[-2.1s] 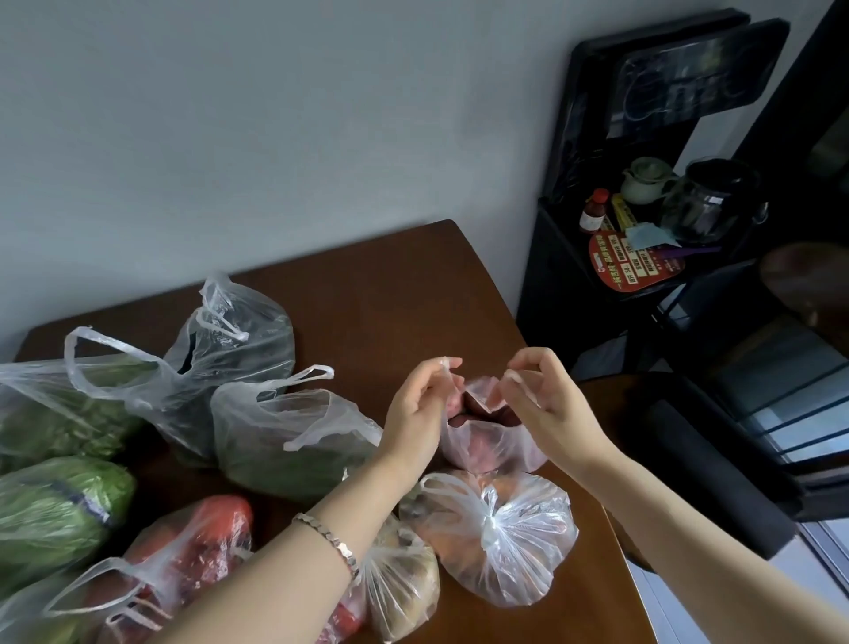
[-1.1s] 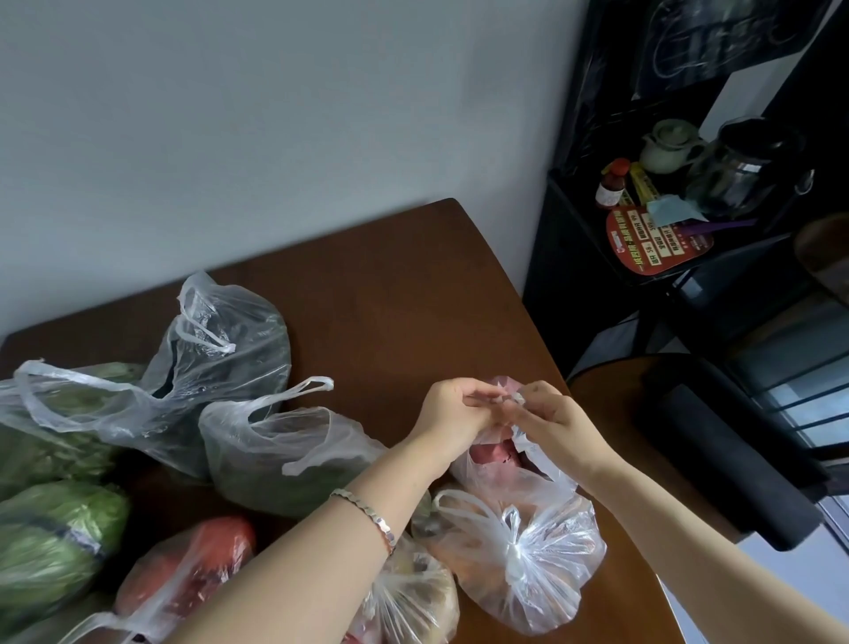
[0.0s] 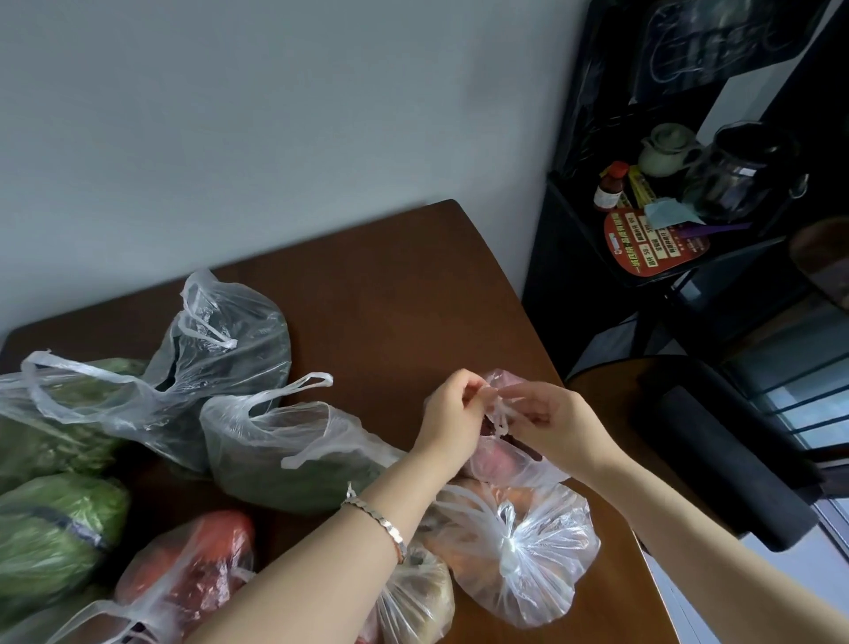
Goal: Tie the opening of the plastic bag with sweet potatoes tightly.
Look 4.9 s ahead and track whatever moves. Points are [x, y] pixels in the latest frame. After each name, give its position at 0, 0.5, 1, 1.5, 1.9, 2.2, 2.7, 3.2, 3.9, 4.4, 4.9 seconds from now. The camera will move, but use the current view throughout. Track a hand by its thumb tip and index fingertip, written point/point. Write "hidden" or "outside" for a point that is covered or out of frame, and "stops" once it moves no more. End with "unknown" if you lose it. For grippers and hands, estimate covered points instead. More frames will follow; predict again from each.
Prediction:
left hand: [492, 384]/[491, 392] [475, 390]/[475, 401] [401, 390]/[403, 394] [506, 381]/[527, 400] [473, 374]/[502, 392] [499, 390]/[521, 407] [480, 408]/[484, 409] [499, 406]/[504, 414] [498, 413]/[494, 411] [490, 412]/[492, 408] [491, 413]/[492, 416]
right hand: [510, 420]/[489, 398] [502, 388]/[500, 409] [568, 412]/[562, 439] [539, 345]/[521, 362] [503, 405]/[495, 418] [500, 409]/[492, 425] [496, 402]/[507, 433] [497, 394]/[505, 401] [501, 419]/[495, 408] [509, 432]/[486, 422] [516, 441]/[508, 434]

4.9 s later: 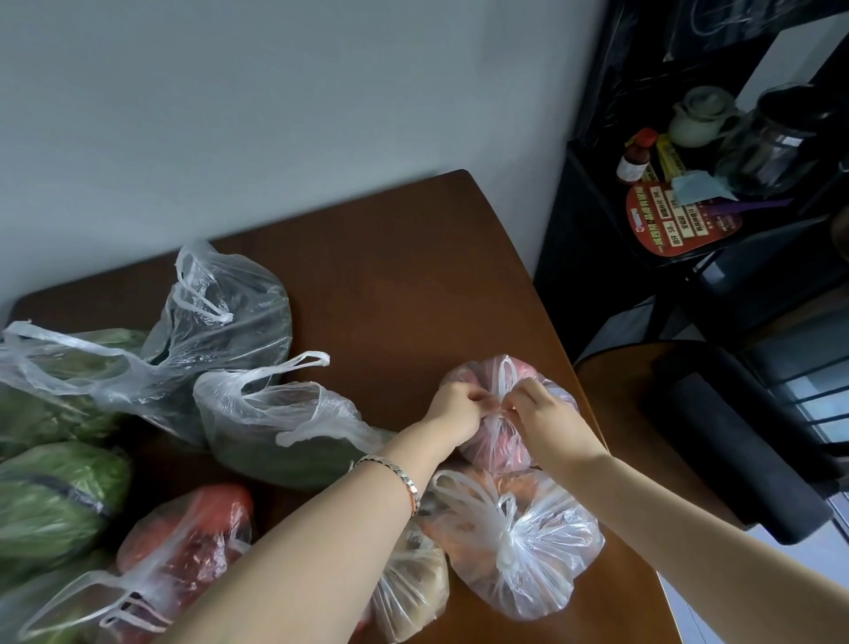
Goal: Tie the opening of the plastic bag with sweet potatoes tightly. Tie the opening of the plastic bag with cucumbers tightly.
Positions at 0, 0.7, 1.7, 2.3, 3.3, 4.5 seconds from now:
plastic bag of sweet potatoes: [501, 417] [506, 415] [453, 446] stops
plastic bag of cucumbers: [288, 434] [288, 434] [289, 474] [286, 505] [318, 506] [337, 469]
left hand: [494, 397]/[496, 400] [470, 393]/[477, 398] [246, 474]/[228, 452] [213, 425]/[216, 430] [307, 458]/[326, 464] [252, 443]/[247, 450]
right hand: [520, 426]/[511, 419] [513, 418]/[509, 421] [325, 400]/[309, 428] [341, 403]/[319, 426] [336, 462]/[315, 484] [401, 466]/[385, 494]

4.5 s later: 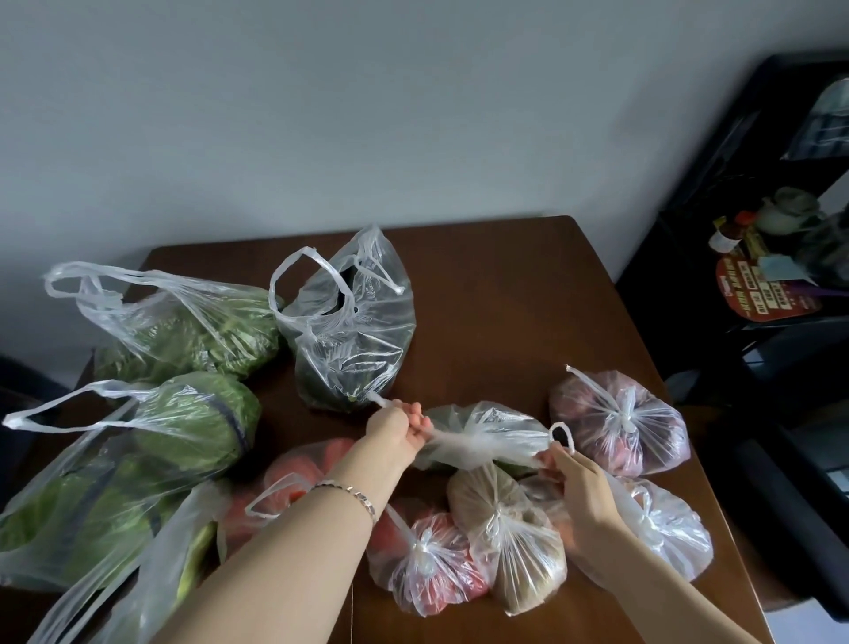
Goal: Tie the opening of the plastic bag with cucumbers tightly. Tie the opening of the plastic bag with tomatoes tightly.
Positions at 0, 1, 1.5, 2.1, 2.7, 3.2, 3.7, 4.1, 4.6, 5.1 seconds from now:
plastic bag of cucumbers: [484, 437] [481, 450] [481, 455] [482, 459] [478, 459] [480, 459] [477, 458] [486, 451] [489, 445] [513, 427]
left hand: [401, 402]/[410, 404] [452, 389]/[465, 399] [490, 399]/[495, 407] [492, 435]/[478, 459] [494, 447]/[485, 461] [478, 448]/[476, 452] [478, 447]/[487, 450] [460, 427]/[466, 432] [474, 416]/[477, 420] [355, 466]/[299, 408]
right hand: [549, 443]/[534, 465] [494, 420]/[499, 449] [468, 435]/[486, 475] [490, 422]/[499, 427] [494, 447]/[477, 442] [488, 461]/[490, 452] [498, 454]/[489, 456] [506, 460]/[515, 482] [504, 435]/[491, 411] [426, 439]/[425, 384]

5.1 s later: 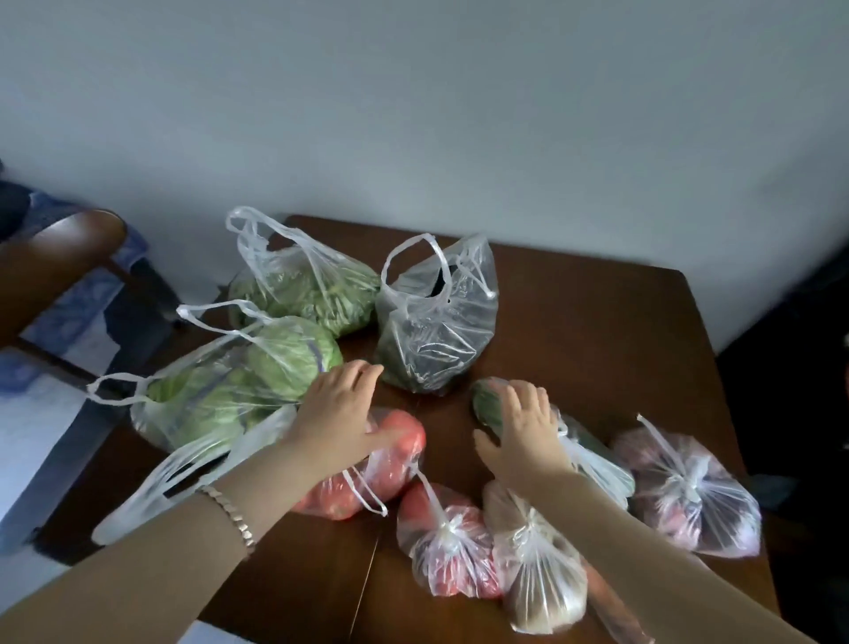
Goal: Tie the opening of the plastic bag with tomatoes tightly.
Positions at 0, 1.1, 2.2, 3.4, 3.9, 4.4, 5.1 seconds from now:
plastic bag of cucumbers: [564, 442] [532, 431] stops
plastic bag of large tomatoes: [369, 467] [326, 412] [370, 442] [362, 436] [360, 431] [373, 428] [373, 422]
left hand: [411, 428]/[376, 368] [313, 339]/[307, 365] [386, 429]/[395, 424] [391, 410]/[381, 414] [391, 418]/[378, 420] [338, 382]/[332, 389] [401, 385]/[406, 421]
right hand: [477, 428]/[489, 380] [471, 376]/[444, 389] [395, 435]/[392, 425] [395, 441]/[375, 420] [391, 410]/[393, 417] [428, 445]/[441, 471] [431, 380]/[418, 383]

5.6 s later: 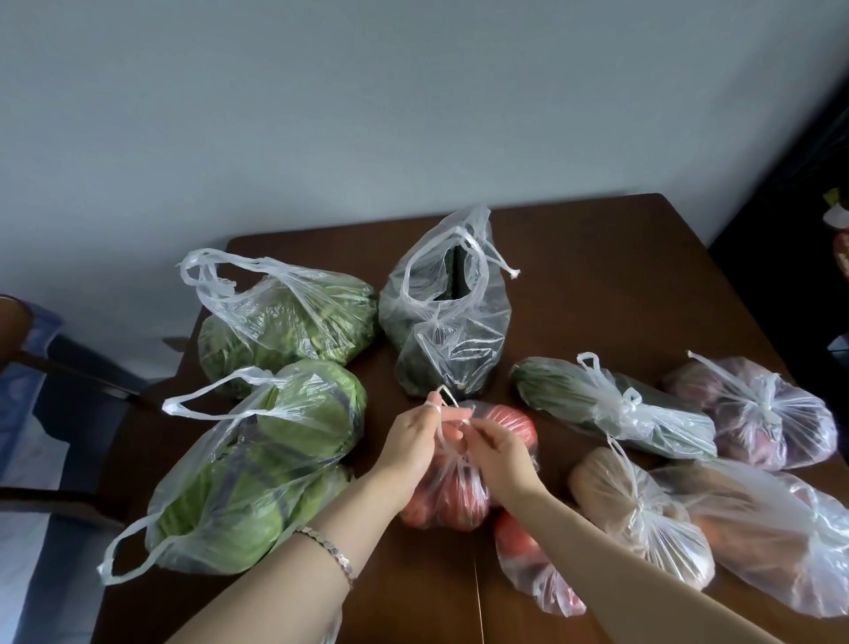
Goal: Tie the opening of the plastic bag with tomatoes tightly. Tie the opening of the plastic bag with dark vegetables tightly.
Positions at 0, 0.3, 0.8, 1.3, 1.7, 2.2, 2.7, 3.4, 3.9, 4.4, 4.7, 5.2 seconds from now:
left hand: [435, 395]/[475, 421] [457, 387]/[467, 423] [453, 432]/[459, 419] [455, 436]/[453, 437] [458, 442]/[456, 447] [456, 440]/[452, 441] [465, 446]/[462, 443] [452, 448]/[453, 446] [447, 444]/[448, 453] [432, 280]/[411, 242] [432, 246]/[433, 236] [361, 184]/[377, 206]
right hand: [466, 428]/[454, 441] [456, 440]/[446, 456] [464, 431]/[461, 451] [456, 431]/[467, 422] [458, 449]/[450, 433] [465, 453]/[455, 443] [469, 473]/[455, 461] [471, 478]/[485, 493] [495, 485]/[520, 515] [517, 260]/[514, 239] [494, 281]/[486, 261] [514, 178]/[529, 210]

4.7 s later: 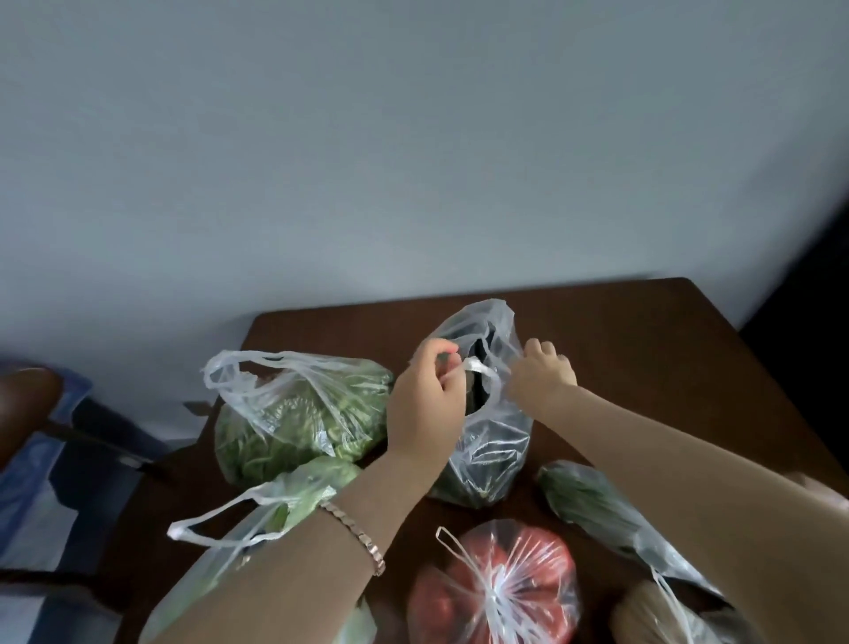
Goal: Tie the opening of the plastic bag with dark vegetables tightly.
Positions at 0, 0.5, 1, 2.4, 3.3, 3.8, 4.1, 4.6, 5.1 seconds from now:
plastic bag of dark vegetables: [475, 409] [474, 415] [515, 445] [511, 447] [513, 443] [509, 432] stops
left hand: [455, 359]/[456, 348] [385, 294]/[400, 317] [465, 306]/[472, 330] [529, 384]/[520, 398] [506, 375]/[507, 387] [417, 379]/[415, 390] [434, 347]/[448, 358] [482, 351]/[512, 361] [504, 342]/[525, 372]
right hand: [518, 379]/[509, 356] [539, 290]/[555, 325] [544, 345]/[573, 376] [528, 379]/[528, 388] [517, 386]/[534, 403] [586, 419]/[606, 439] [587, 391]/[612, 413] [539, 374]/[528, 365] [507, 384]/[509, 403]

